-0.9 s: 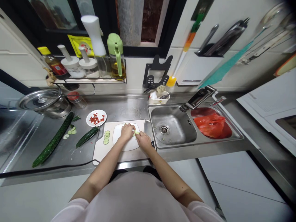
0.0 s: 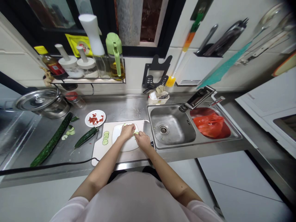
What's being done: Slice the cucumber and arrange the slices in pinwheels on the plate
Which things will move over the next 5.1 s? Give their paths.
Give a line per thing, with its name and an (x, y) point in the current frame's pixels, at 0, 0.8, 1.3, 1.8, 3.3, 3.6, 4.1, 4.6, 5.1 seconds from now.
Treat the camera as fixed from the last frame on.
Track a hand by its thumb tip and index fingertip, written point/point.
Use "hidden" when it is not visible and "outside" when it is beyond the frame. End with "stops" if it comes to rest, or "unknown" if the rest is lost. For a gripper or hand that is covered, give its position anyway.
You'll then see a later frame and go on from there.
thin cucumber slice: (105, 142) (105, 142) (105, 142) (105, 142) (105, 142) (105, 142) (105, 142) (105, 142) (110, 137)
left hand: (133, 130)/(135, 130) (132, 130)/(134, 129) (133, 134)/(133, 135) (133, 135)/(134, 135) (104, 142)/(104, 140) (100, 143)/(98, 141) (105, 143)/(101, 143) (103, 144)/(103, 142) (109, 136)/(107, 134)
right hand: (136, 137)/(135, 136) (136, 137)/(135, 136) (138, 135)/(136, 134) (139, 132)/(138, 131) (138, 135)/(135, 133) (139, 136)/(136, 133) (141, 140)/(139, 137) (142, 142)/(139, 139) (129, 135)/(128, 132)

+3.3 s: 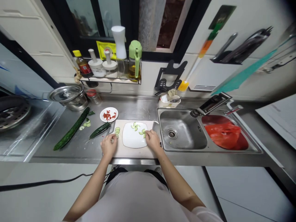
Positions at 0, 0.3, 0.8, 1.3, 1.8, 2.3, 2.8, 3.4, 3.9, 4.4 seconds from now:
thin cucumber slice: (117, 136) (117, 136) (117, 136) (116, 137) (123, 131) (128, 132) (129, 128) (132, 129) (134, 131) (134, 139)
left hand: (116, 137)/(116, 135) (112, 137)/(110, 135) (116, 138)/(112, 138) (114, 138)/(114, 137) (122, 130)/(120, 128) (127, 131)/(126, 129) (126, 125)/(128, 125) (132, 129)/(128, 122) (134, 133)/(132, 126) unknown
right hand: (147, 134)/(144, 132) (149, 135)/(146, 133) (150, 139)/(148, 136) (151, 141)/(148, 139) (141, 132)/(139, 129) (130, 130)/(129, 129) (133, 129)/(131, 127) (134, 132)/(132, 131) (135, 135)/(135, 137) (137, 143)/(136, 146)

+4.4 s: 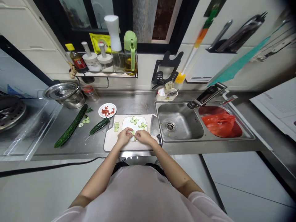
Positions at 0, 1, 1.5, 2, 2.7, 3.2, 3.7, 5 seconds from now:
thin cucumber slice: (116, 129) (116, 129) (116, 129) (116, 129) (116, 129) (116, 129) hidden (129, 124)
right hand: (137, 136)/(136, 138) (135, 137)/(135, 137) (135, 137)/(135, 137) (136, 136)/(135, 136) (142, 135)/(139, 135) (143, 134)/(140, 133) (141, 131)/(138, 130) (130, 123)/(129, 123)

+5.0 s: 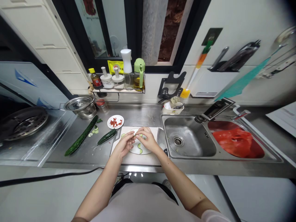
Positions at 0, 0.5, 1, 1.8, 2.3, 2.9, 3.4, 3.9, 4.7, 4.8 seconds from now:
thin cucumber slice: (136, 136) (135, 134) (135, 135) (138, 142) (138, 147) stops
left hand: (134, 134)/(134, 131) (136, 136)/(132, 129) (137, 136)/(134, 129) (139, 142)/(136, 139) (139, 149)/(138, 148) (138, 148)/(138, 149) stops
right hand: (137, 135)/(135, 136) (137, 136)/(138, 139) (138, 137)/(139, 140) (139, 142)/(139, 142) (141, 149)/(140, 149) (142, 148)/(142, 149) (141, 147)/(141, 147) stops

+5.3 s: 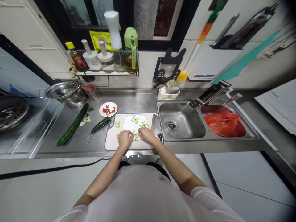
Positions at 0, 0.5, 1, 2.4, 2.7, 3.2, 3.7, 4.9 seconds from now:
thin cucumber slice: (117, 126) (117, 126) (117, 126) (118, 125) (118, 124) (127, 126) (129, 127) (127, 122)
left hand: (132, 134)/(132, 134) (132, 134)/(132, 135) (130, 132)/(130, 133) (117, 125)/(116, 124) (117, 125)/(116, 123) (126, 125)/(124, 119) (129, 126)/(127, 119) (128, 124)/(125, 117)
right hand: (139, 133)/(139, 133) (139, 133)/(139, 133) (143, 132)/(141, 132) (149, 132)/(148, 132) (146, 130)/(144, 130) (132, 123)/(130, 121) (131, 125)/(130, 126) (130, 125)/(129, 127)

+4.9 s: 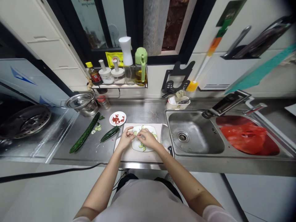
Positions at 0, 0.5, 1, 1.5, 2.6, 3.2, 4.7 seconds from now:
left hand: (136, 135)/(133, 127) (135, 135)/(133, 128) (134, 136)/(134, 129) (134, 135)/(135, 133) (135, 135)/(135, 133) (135, 135)/(135, 133) (126, 133)/(125, 132)
right hand: (138, 136)/(137, 138) (137, 137)/(136, 138) (137, 136)/(137, 138) (138, 138)/(136, 137) (138, 139)/(137, 137) (138, 139)/(136, 137) (146, 139)/(144, 140)

